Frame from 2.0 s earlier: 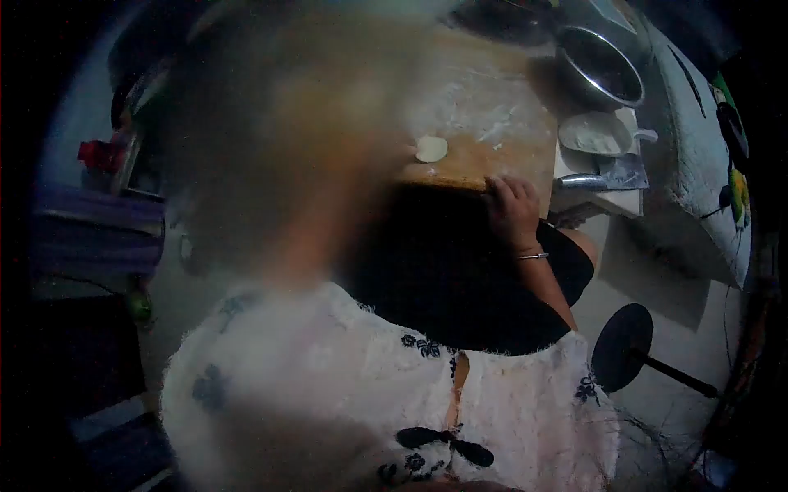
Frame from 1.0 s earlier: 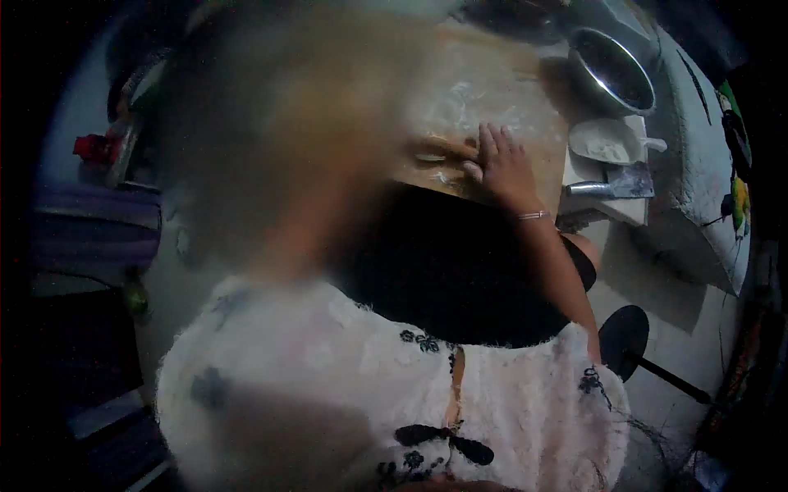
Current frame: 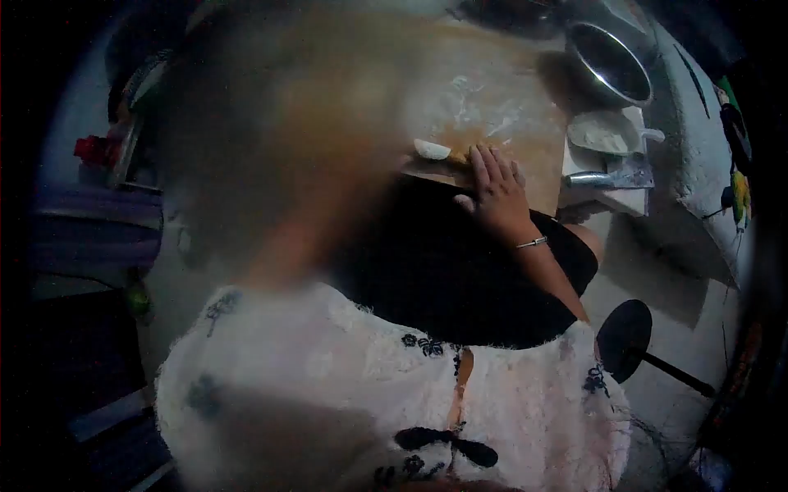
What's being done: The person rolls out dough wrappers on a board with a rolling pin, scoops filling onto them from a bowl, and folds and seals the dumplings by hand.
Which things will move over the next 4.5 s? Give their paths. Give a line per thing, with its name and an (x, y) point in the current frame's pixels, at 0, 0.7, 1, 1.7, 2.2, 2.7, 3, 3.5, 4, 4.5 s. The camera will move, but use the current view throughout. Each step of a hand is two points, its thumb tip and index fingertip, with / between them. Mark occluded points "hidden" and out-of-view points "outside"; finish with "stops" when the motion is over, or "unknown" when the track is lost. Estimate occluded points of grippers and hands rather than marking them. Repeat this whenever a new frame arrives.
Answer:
wooden rolling pin: (446, 157) (449, 167) (460, 168) (462, 116) (443, 110) (425, 105) (425, 105) hidden hidden hidden
round dough wrapper: (431, 150) (428, 131) hidden hidden hidden hidden hidden hidden hidden hidden
steel bowl of filling: (608, 65) (608, 65) (608, 65) (608, 65) (607, 56) (606, 55) (603, 45) (509, 66) stops
pair of dark chopsticks: hidden hidden hidden hidden hidden hidden hidden (484, 119) (484, 119) (524, 80)
left hand: (404, 155)/(410, 124) (430, 124)/(426, 122) (407, 114)/(404, 108) (392, 119)/(387, 115) (393, 116)/(392, 114) (381, 117)/(378, 114) (386, 111)/(382, 105) (387, 98)/(382, 92) (395, 21)/(395, 19) (451, 46)/(448, 46)
right hand: (461, 196)/(476, 149) (478, 179)/(482, 159) (500, 174)/(499, 162) (462, 105)/(467, 93) (589, 70)/(579, 74) (602, 75)/(601, 75) (607, 82)/(600, 78) (558, 113)/(553, 118) (530, 107)/(520, 88) (513, 77)/(518, 68)

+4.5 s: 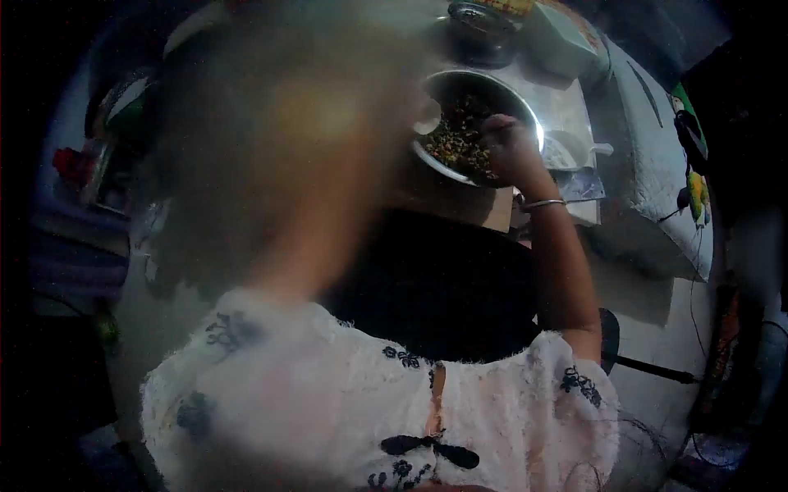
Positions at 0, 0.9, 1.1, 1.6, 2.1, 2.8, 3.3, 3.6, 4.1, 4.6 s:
pair of dark chopsticks: (490, 138) (519, 132) (521, 135) (546, 142) (491, 151) (523, 149) (530, 155) (543, 158) (560, 160) (531, 163)
round dough wrapper: (426, 117) (425, 114) (419, 106) (424, 108) (453, 110) (447, 107) (442, 107) (434, 104) (443, 111) (434, 105)
left hand: (419, 102)/(416, 101) (404, 110)/(401, 97) (419, 99)/(414, 84) (412, 102)/(419, 83) (437, 110)/(446, 89) (429, 108)/(449, 90) (435, 102)/(441, 85) (407, 103)/(413, 85) (424, 106)/(440, 89) (431, 110)/(444, 89)
right hand: (479, 135)/(484, 124) (508, 124)/(506, 130) (508, 128)/(507, 132) (562, 128)/(541, 130) (476, 160)/(478, 153) (524, 138)/(516, 141) (535, 141)/(523, 148) (552, 145)/(539, 147) (571, 143)/(555, 146) (520, 144)/(519, 143)

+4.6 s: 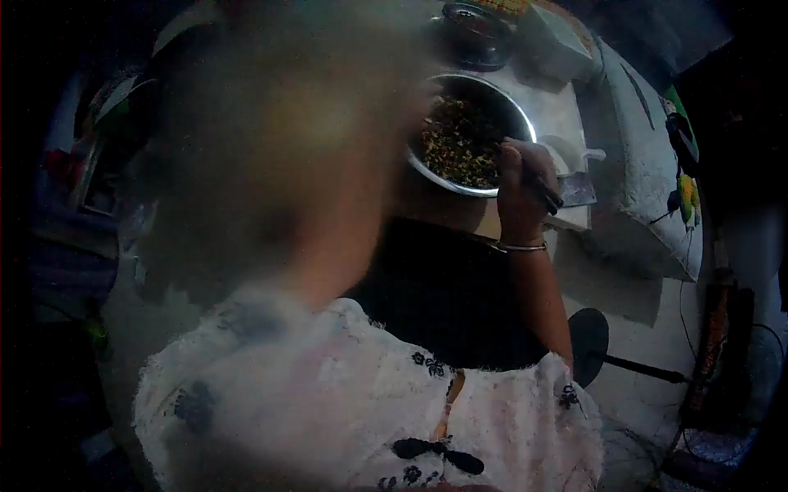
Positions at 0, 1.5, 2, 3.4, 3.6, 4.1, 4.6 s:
pair of dark chopsticks: (520, 166) (481, 202) stops
round dough wrapper: (425, 106) (460, 121) (467, 128) (494, 147) stops
left hand: (422, 111)/(435, 90) (438, 118)/(460, 103) (472, 132)/(477, 118) (499, 160)/(507, 141) (499, 163)/(506, 149) (501, 154)/(505, 141) (490, 147)/(494, 136)
right hand: (508, 147)/(508, 146) (471, 129)/(472, 125) (471, 135)/(477, 130) (540, 141)/(500, 123) (535, 142)/(494, 126) (508, 141)/(494, 129) (509, 141)/(495, 128)

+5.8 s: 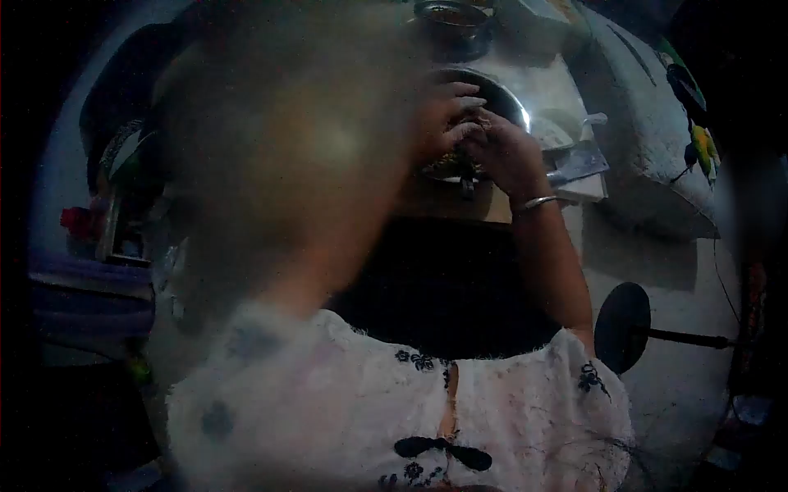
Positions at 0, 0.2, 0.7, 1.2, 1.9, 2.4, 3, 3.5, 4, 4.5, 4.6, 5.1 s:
left hand: (472, 124)/(480, 105) (473, 132)/(481, 113) (475, 126)/(475, 118) (472, 130)/(471, 123) (466, 122)/(463, 113) (467, 122)/(467, 115) (476, 149)/(487, 124) (479, 134)/(481, 124) (481, 132)/(485, 121) (479, 127)/(479, 120) (476, 125)/(476, 119) (477, 134)/(483, 110)
right hand: (468, 141)/(465, 123) (492, 123)/(478, 111) (488, 131)/(474, 108) (485, 136)/(472, 109) (486, 133)/(477, 111) (489, 130)/(477, 112) (492, 128)/(469, 110) (487, 130)/(471, 112) (485, 136)/(477, 127) (496, 131)/(482, 120) (487, 140)/(478, 115) (485, 130)/(490, 107)

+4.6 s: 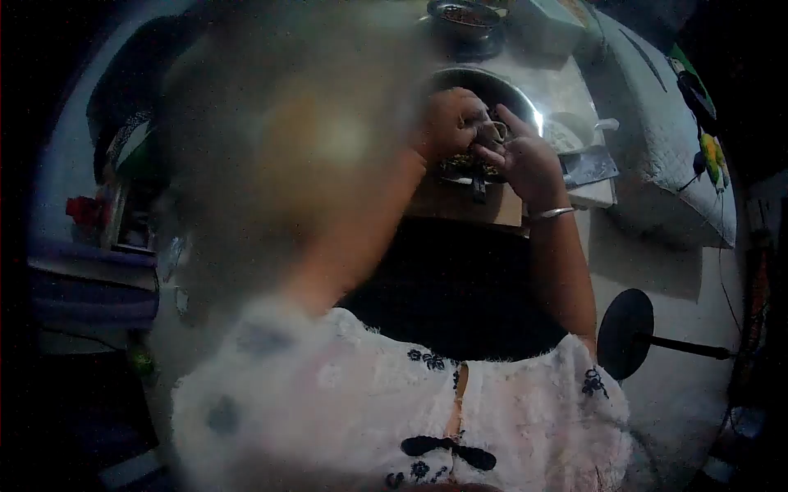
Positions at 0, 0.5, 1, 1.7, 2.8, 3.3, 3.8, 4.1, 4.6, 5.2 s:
left hand: (487, 127)/(487, 121) (487, 136)/(494, 112) (481, 131)/(485, 110) (485, 135)/(489, 113) (495, 140)/(498, 105) (484, 137)/(496, 99) (487, 138)/(497, 105) (488, 131)/(489, 119) (479, 126)/(486, 119) (485, 132)/(491, 126)
right hand: (497, 143)/(489, 117) (496, 133)/(501, 109) (504, 133)/(504, 116) (500, 137)/(501, 123) (509, 127)/(506, 125) (507, 133)/(507, 122) (506, 134)/(507, 129) (513, 131)/(511, 125) (514, 132)/(511, 126) (507, 135)/(505, 130)

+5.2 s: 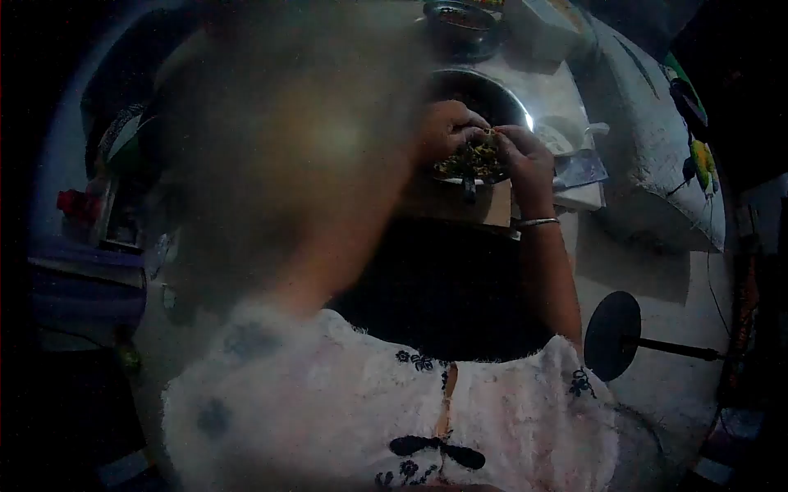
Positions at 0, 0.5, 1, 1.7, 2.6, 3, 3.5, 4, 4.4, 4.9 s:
round dough wrapper: (483, 132) (483, 137) (483, 142) (476, 132) (482, 132) (483, 137) (479, 148) (472, 135) (470, 131) hidden
left hand: (478, 133)/(484, 127) (482, 140)/(482, 134) (479, 141)/(480, 133) (480, 138)/(482, 126) (478, 129)/(476, 124) (483, 133)/(484, 128) (476, 141)/(478, 134) (474, 132)/(475, 128) (467, 130)/(472, 123) (360, 68)/(360, 65)
right hand: (500, 136)/(497, 132) (493, 140)/(495, 137) (491, 144)/(496, 138) (492, 140)/(495, 133) (497, 134)/(494, 128) (498, 137)/(496, 133) (494, 140)/(495, 140) (483, 132)/(485, 127) (480, 132)/(484, 129) (512, 147)/(512, 131)

